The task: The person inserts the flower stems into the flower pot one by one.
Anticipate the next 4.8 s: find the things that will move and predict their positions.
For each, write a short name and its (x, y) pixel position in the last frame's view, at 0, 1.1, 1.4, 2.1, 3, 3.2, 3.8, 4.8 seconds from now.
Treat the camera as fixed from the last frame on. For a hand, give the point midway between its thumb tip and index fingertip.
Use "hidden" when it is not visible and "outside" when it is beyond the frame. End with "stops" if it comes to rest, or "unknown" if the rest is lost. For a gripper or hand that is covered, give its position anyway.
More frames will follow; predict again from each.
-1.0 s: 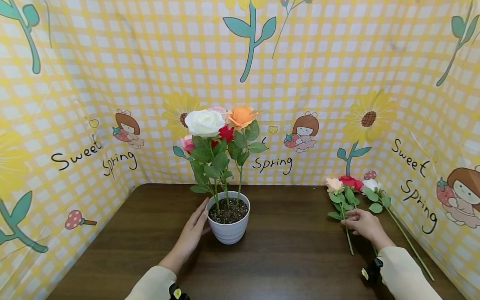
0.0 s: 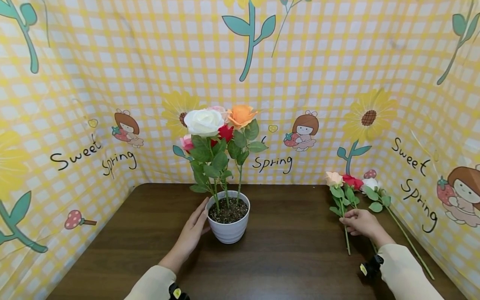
peach rose with stem: (341, 205) (320, 182) (306, 174) (274, 162) (240, 162) (236, 163) (228, 170) (219, 177)
right hand: (333, 217) (309, 198) (296, 193) (265, 183) (231, 184) (226, 186) (220, 190) (214, 196)

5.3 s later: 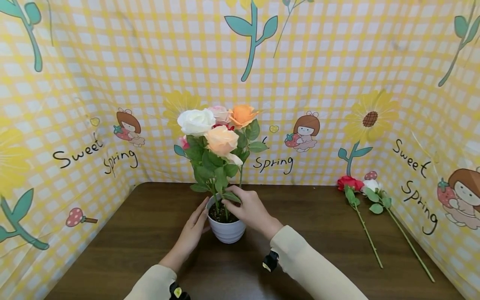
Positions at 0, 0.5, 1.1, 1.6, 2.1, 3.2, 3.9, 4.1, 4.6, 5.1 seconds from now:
right hand: (214, 196) (219, 202) (217, 205) (214, 206) (215, 207) (214, 206) (228, 205) (235, 204) (264, 204) (303, 204)

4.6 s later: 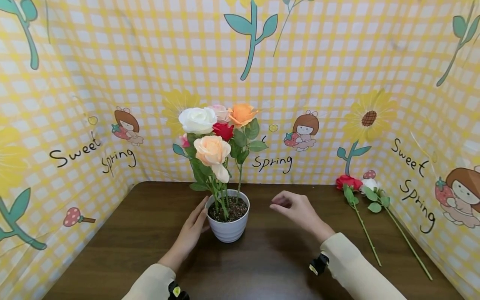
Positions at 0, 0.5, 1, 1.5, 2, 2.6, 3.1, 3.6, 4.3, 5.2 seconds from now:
red rose with stem: (359, 216) (359, 216) (359, 216) (359, 216) (358, 216) (357, 217) (356, 216) (352, 210) (336, 191) (303, 174)
right hand: (264, 203) (302, 204) (332, 207) (344, 213) (350, 220) (348, 222) (347, 221) (344, 218) (326, 203) (293, 192)

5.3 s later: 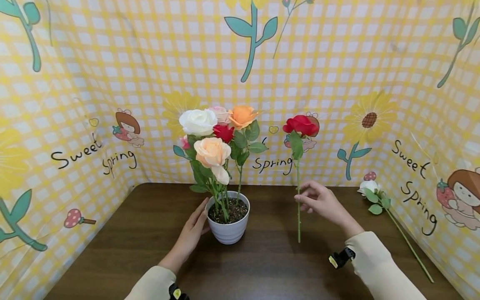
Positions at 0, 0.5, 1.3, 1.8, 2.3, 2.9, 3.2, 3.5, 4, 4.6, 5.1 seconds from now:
red rose with stem: (299, 174) (278, 163) (253, 151) (242, 156) (237, 159) (234, 163) (232, 165) (236, 166) (232, 166) stops
right hand: (288, 193) (266, 185) (239, 173) (229, 175) (225, 179) (223, 186) (221, 189) (223, 190) (222, 192) (221, 195) (221, 196)

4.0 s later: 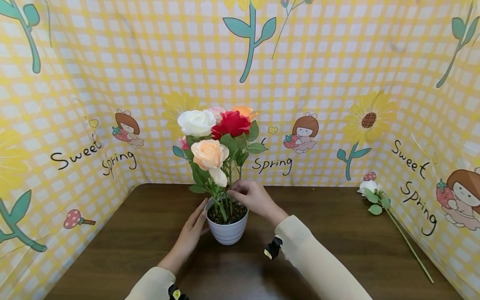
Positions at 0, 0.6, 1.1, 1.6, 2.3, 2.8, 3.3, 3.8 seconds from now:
right hand: (221, 193) (221, 195) (220, 196) (220, 196) (228, 195) (251, 195) (291, 195) (334, 198)

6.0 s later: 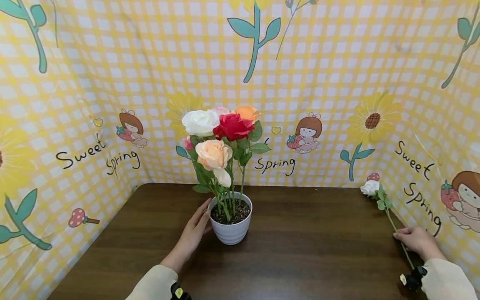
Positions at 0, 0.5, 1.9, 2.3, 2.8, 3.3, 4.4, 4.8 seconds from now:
white rose with stem: hidden (388, 218) (339, 175) (318, 168) (300, 155) (290, 143) (255, 153) (249, 160)

